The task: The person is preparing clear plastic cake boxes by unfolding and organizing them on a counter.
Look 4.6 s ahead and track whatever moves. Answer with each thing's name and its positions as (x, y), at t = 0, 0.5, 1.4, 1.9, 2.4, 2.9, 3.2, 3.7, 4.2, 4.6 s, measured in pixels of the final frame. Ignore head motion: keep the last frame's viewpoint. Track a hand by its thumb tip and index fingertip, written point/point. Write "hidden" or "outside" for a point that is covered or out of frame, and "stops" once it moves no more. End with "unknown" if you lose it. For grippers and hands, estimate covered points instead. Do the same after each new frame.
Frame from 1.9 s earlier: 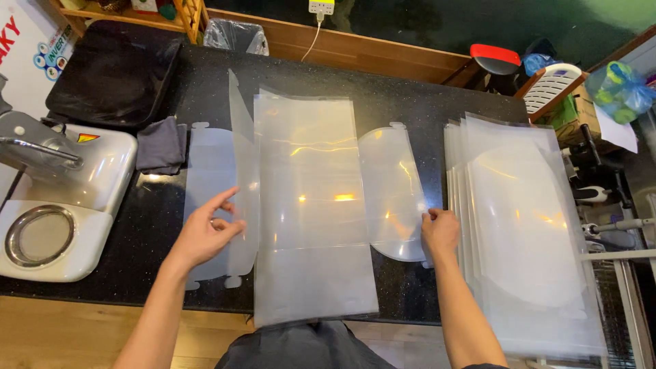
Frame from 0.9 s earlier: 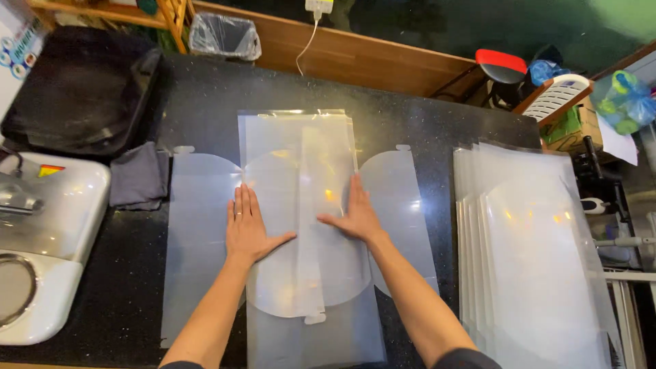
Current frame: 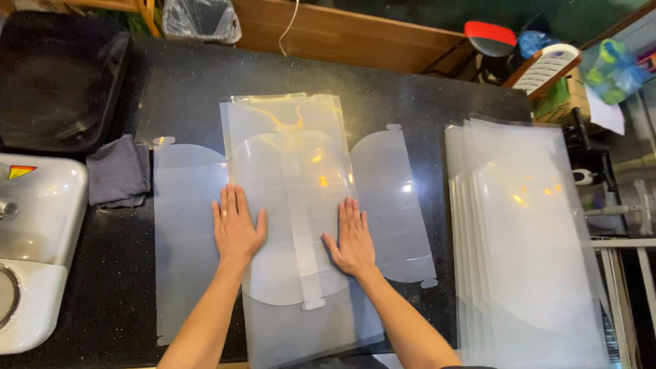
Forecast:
clear plastic cake box: (297, 223) (302, 228) (528, 249) (525, 243) (519, 241) (523, 235) (532, 234) stops
left hand: (266, 213)/(236, 187) (257, 220)/(230, 218) (496, 261)/(476, 245) (499, 250)/(457, 227) (487, 239)/(451, 224) (497, 233)/(456, 222) (414, 231)/(398, 211) (176, 281)/(124, 282) (183, 272)/(152, 272) (191, 267)/(129, 270)
right hand: (325, 235)/(344, 203) (345, 202)/(363, 207) (576, 244)/(579, 242) (567, 240)/(572, 248) (559, 233)/(552, 249) (600, 235)/(578, 248) outside/(643, 250) (408, 228)/(431, 216) (404, 238)/(423, 237) (390, 236)/(405, 235)

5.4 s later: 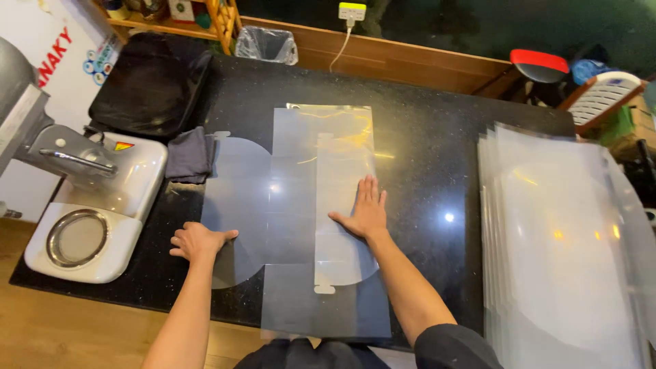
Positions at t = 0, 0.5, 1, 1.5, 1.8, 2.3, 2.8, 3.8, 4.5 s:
clear plastic cake box: (324, 215) (325, 213) (328, 215) (331, 217) (333, 219) (334, 225) (339, 223) (335, 217) (328, 222)
left hand: (234, 233)/(188, 231) (228, 228)/(195, 234) (234, 224)/(222, 236) (225, 264)/(193, 271) (233, 268)/(212, 280) (209, 293)/(195, 304) (273, 205)/(265, 184) (322, 219)/(300, 166) (309, 300)/(290, 228)
right hand: (332, 218)/(364, 179) (336, 208)/(367, 179) (340, 213)/(370, 183) (343, 215)/(376, 187) (345, 216)/(377, 188) (346, 225)/(376, 195) (349, 224)/(381, 197) (353, 222)/(380, 198) (346, 254)/(380, 225)

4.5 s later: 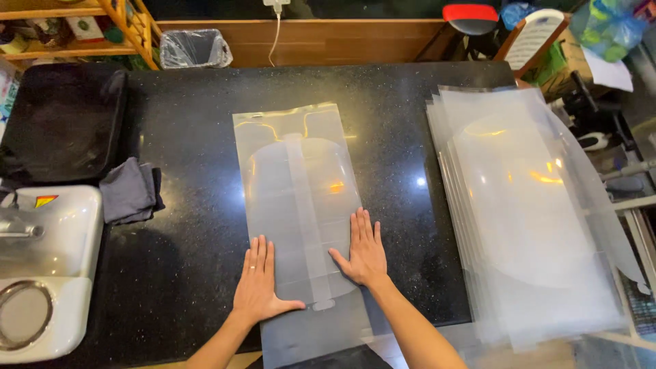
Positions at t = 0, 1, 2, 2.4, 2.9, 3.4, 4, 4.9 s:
clear plastic cake box: (305, 223) (305, 212) (318, 211) (315, 207) (319, 208) (326, 218) (321, 216) (323, 198)
left hand: (304, 306)/(268, 239) (215, 242)/(226, 243) (239, 143)/(227, 141) (259, 142)/(245, 119) (293, 138)/(250, 115) (257, 148)/(228, 144) (226, 242)/(214, 232) (315, 191)/(280, 160)
right hand: (331, 250)/(357, 213) (377, 266)/(372, 256) (358, 118)/(373, 108) (337, 124)/(336, 103) (320, 134)/(331, 108) (356, 134)/(368, 126) (421, 188)/(421, 192) (331, 193)/(358, 161)

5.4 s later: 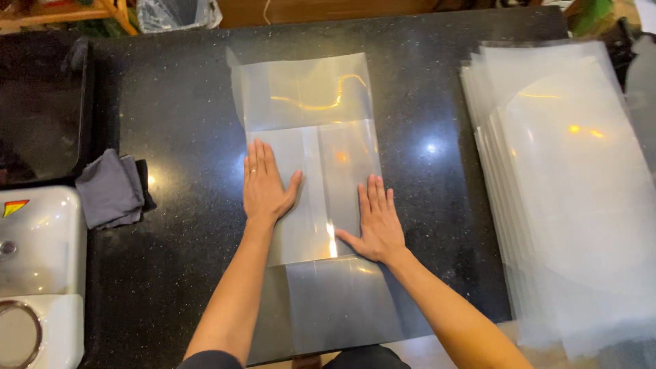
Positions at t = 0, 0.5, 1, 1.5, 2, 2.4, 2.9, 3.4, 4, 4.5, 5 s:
clear plastic cake box: (318, 193) (312, 201) (306, 191) (305, 177) (314, 178) (306, 183) (304, 184) (304, 184) (300, 185) (297, 197) (310, 183)
left hand: (299, 175)/(262, 144) (285, 273)/(248, 220) (221, 243)/(229, 245) (234, 301)/(196, 294) (259, 309)/(229, 297) (254, 306)/(226, 299) (253, 305)/(216, 295) (255, 308)/(217, 293) (282, 299)/(242, 270) (273, 305)/(234, 277) (216, 308)/(218, 311)
right hand: (336, 232)/(365, 183) (334, 248)/(364, 190) (388, 233)/(388, 230) (400, 259)/(433, 251) (403, 286)/(418, 278) (387, 299)/(390, 275) (368, 292)/(373, 268) (361, 290)/(369, 254) (351, 291)/(361, 253) (357, 313)/(370, 258) (409, 287)/(405, 280)

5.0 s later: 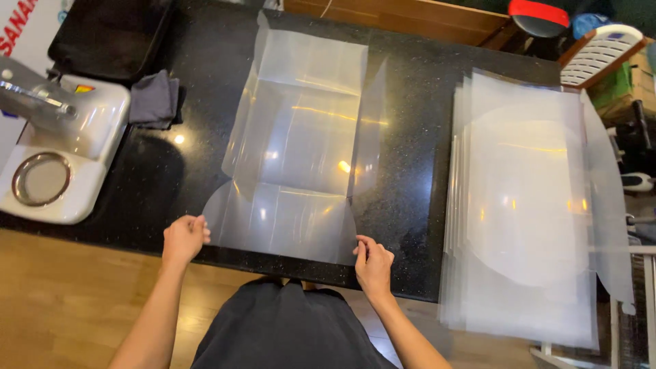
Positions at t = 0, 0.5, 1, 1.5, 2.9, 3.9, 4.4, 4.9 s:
clear plastic cake box: (302, 138) (294, 144) stops
left hand: (202, 218)/(203, 224) (350, 195)/(347, 184) (360, 189)/(355, 183) (356, 187)/(348, 183) (355, 189)/(350, 184) (353, 204)/(364, 182) (338, 198)/(359, 148) (334, 191)/(352, 188)
right hand: (361, 243)/(359, 238) (371, 173)/(377, 173) (370, 175)/(362, 177) (361, 173)/(355, 176) (364, 184)/(370, 190) (367, 181)/(375, 197) (370, 184)/(378, 198) (379, 174)/(384, 181)

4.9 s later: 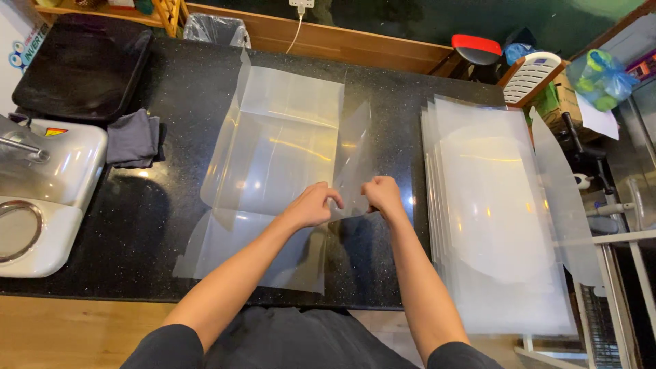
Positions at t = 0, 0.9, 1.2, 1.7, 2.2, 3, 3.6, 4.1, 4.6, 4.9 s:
clear plastic cake box: (282, 166) (280, 186) (279, 185) (282, 184) (291, 189) (294, 190) (297, 188) (289, 190) (291, 190) (296, 194)
thin clear protective film: (346, 174) (340, 177) (347, 173) (338, 173) (335, 180) (333, 176) (347, 175) (337, 179) (320, 179) (317, 183)
left hand: (323, 207)/(340, 203) (307, 205)/(320, 190) (324, 207)/(335, 195) (323, 212)/(332, 198) (314, 220)/(325, 207) (326, 200)/(308, 179) (338, 169)/(335, 171) (331, 180)/(327, 184) (300, 195)/(294, 197) (293, 200)/(293, 199)
right hand: (363, 188)/(368, 194) (385, 200)/(392, 200) (387, 194)/(390, 181) (350, 150)/(363, 132) (361, 138)/(370, 125) (350, 154)/(348, 146) (360, 145)/(355, 143) (346, 140)/(344, 132) (356, 122)/(364, 123) (380, 116)/(374, 108)

